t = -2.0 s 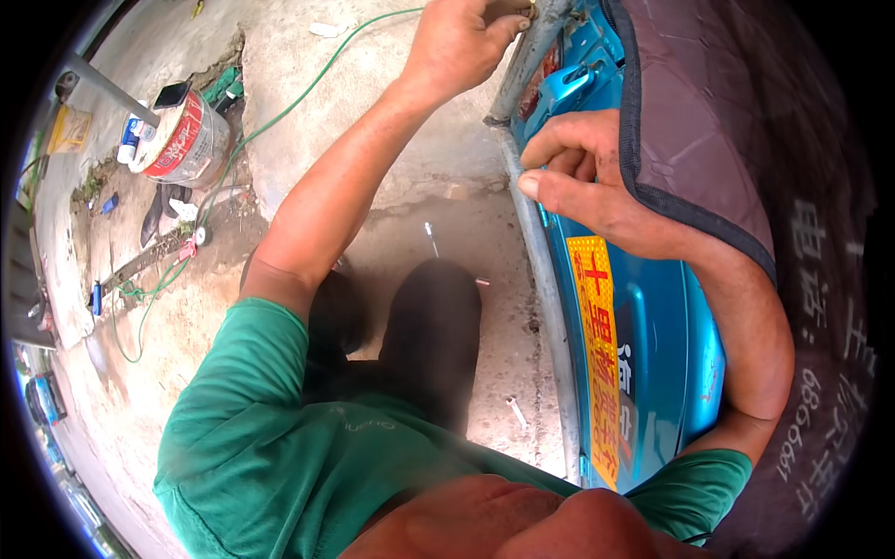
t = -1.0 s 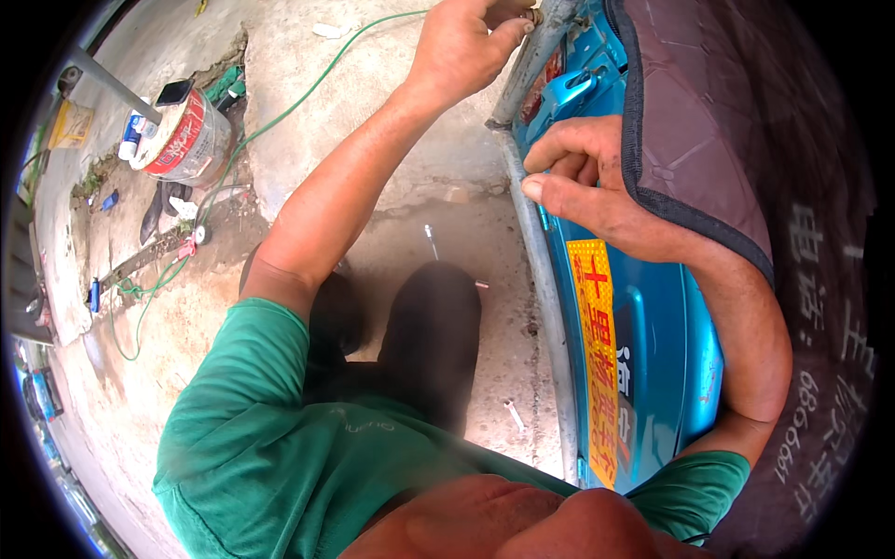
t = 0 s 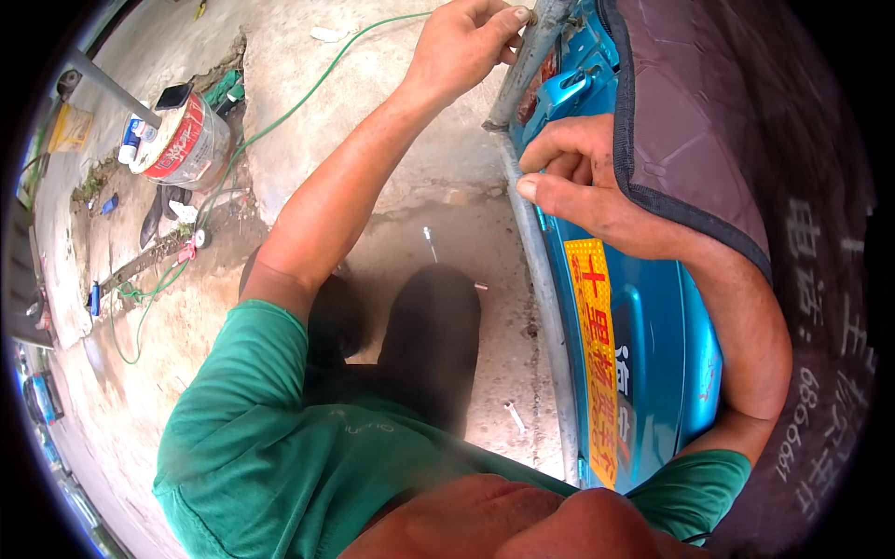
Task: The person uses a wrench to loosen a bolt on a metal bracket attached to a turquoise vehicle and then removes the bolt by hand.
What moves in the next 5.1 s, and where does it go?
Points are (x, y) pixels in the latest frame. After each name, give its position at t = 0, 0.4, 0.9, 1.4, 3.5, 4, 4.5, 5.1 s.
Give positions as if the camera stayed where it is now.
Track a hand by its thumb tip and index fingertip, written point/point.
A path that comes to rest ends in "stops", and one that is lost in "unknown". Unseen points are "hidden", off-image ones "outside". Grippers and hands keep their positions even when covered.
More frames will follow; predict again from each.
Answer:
left hand: (518, 21)/(514, 18) (521, 10)/(516, 30) (519, 1)/(522, 30) (537, 18)/(522, 36) (442, 162)/(440, 161) (654, 99)/(664, 79) (773, 290)/(774, 253) (732, 203)/(731, 165)
right hand: (524, 190)/(539, 178) (526, 190)/(539, 176) (520, 189)/(533, 179) (542, 196)/(558, 179) unknown

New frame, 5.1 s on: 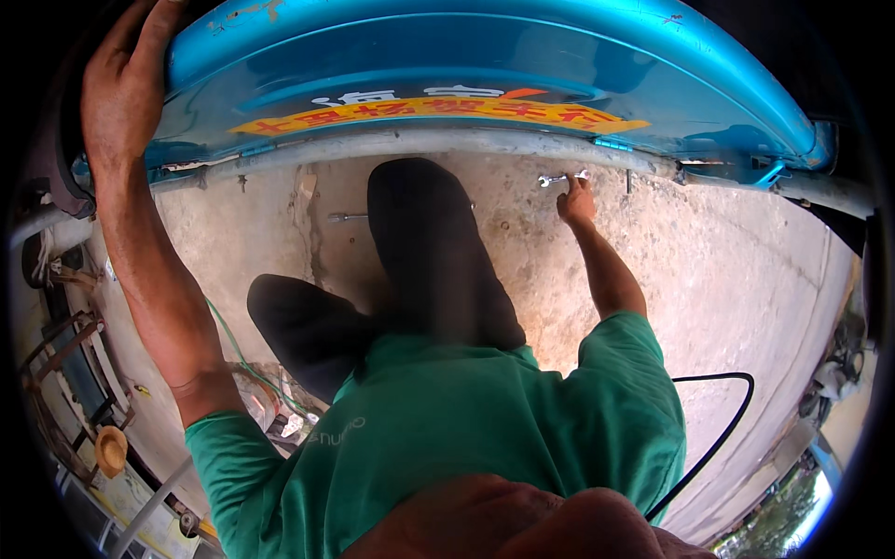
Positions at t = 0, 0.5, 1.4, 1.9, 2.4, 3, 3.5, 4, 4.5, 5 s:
silver open-end wrench: (562, 179) (565, 181) (427, 233) (49, 213) (52, 135) (76, 225) (108, 210) (96, 213) (107, 220) (140, 193)
small rusty bolt: (93, 216) (93, 216) (93, 216) (93, 216) (93, 216) (93, 216) (93, 216) (94, 219) (103, 201) (124, 166)
left hand: (164, 12)/(160, 3) (151, 8)/outside outside/(226, 2) unknown
right hand: (565, 193)/(567, 174) (565, 183)/(564, 175) (466, 213)/(444, 201) unknown

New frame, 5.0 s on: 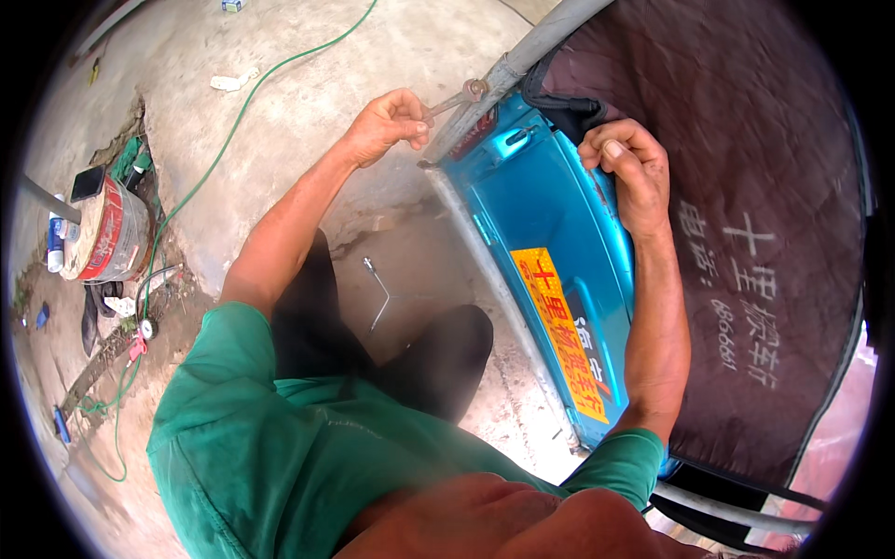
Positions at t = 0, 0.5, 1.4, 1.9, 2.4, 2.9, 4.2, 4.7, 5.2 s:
silver open-end wrench: (442, 108) (442, 49) (441, 112) (446, 33) (457, 123) (429, 44) (430, 34) (484, 128) (433, 112)
small rusty bolt: (475, 89) (481, 91) (458, 84) (493, 94) (469, 87) (464, 83) (474, 85) (523, 105) (456, 84)
left hand: (422, 127)/(424, 119) (420, 16)/(423, 10) (437, 160)/(429, 144) outside (460, 187)/(465, 169) (421, 28)/(425, 11) outside (479, 171)/(482, 160) (425, 147)/(420, 125)
right hand: (605, 146)/(593, 140) (593, 127)/(595, 108) (588, 130)/(593, 111) (582, 124)/(586, 108) (585, 129)/(589, 113) (583, 127)/(585, 109) (576, 123)/(580, 105) (580, 127)/(584, 108) (582, 131)/(585, 113)

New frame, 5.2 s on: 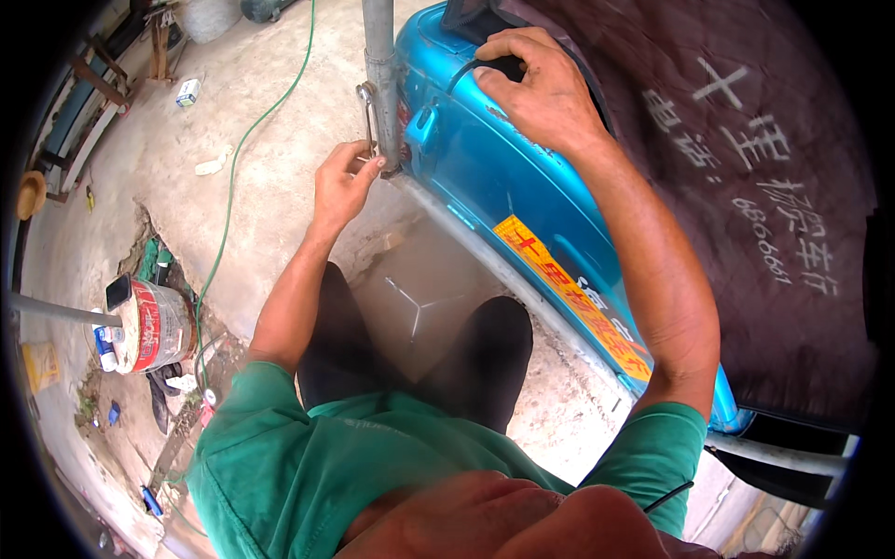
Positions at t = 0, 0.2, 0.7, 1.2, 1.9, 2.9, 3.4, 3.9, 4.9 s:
silver open-end wrench: (371, 123) (337, 87) (345, 96) (377, 128) (326, 75) (376, 123) (319, 55) (381, 122) (329, 47)
left hand: (376, 158)/(365, 140) (335, 92)/(331, 76) (329, 105)/(335, 71) (401, 195)/(395, 175) (308, 75)/(302, 67) (395, 162)/(389, 162) (287, 34)/(278, 23) (388, 126)/(393, 131) (298, 17)/(296, 1)

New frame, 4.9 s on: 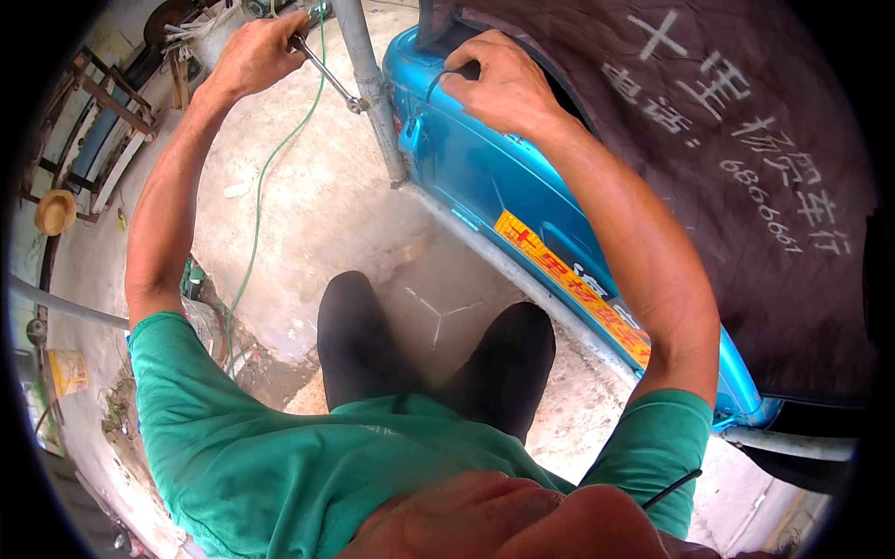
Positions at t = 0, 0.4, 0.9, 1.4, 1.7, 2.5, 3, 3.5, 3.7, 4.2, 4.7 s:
silver open-end wrench: (327, 74) (351, 104) (381, 142) (340, 107) (328, 74) (377, 121) (379, 145) (385, 147) (389, 144) (367, 166) (380, 146)
left hand: (298, 50)/(293, 36) (390, 137)/(371, 127) (408, 188)/(386, 172) (333, 110)/(328, 102) (296, 50)/(299, 31) (437, 152)/(433, 125) (406, 193)/(395, 162) (399, 169)/(410, 160) (407, 161)/(422, 165) (371, 183)/(386, 186) (370, 147)/(389, 167)

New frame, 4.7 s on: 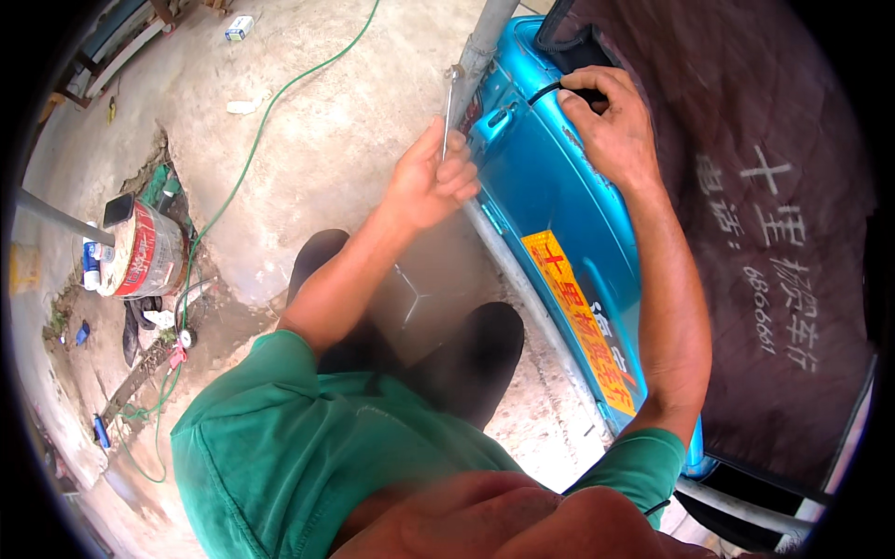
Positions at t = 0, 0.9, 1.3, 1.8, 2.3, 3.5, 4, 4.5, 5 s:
silver open-end wrench: (447, 120) (435, 42) (458, 36) (498, 27) (485, 118) (395, 120) (371, 108) (411, 32) (420, 41)
left hand: (434, 117)/(451, 147) (422, 33)/(402, 14) (491, 74)/(464, 52) (533, 59)/(493, 45) (518, 184)/(515, 158) (374, 149)/(387, 147) (365, 133)/(355, 128) outside/(392, 17) outside/(410, 14)

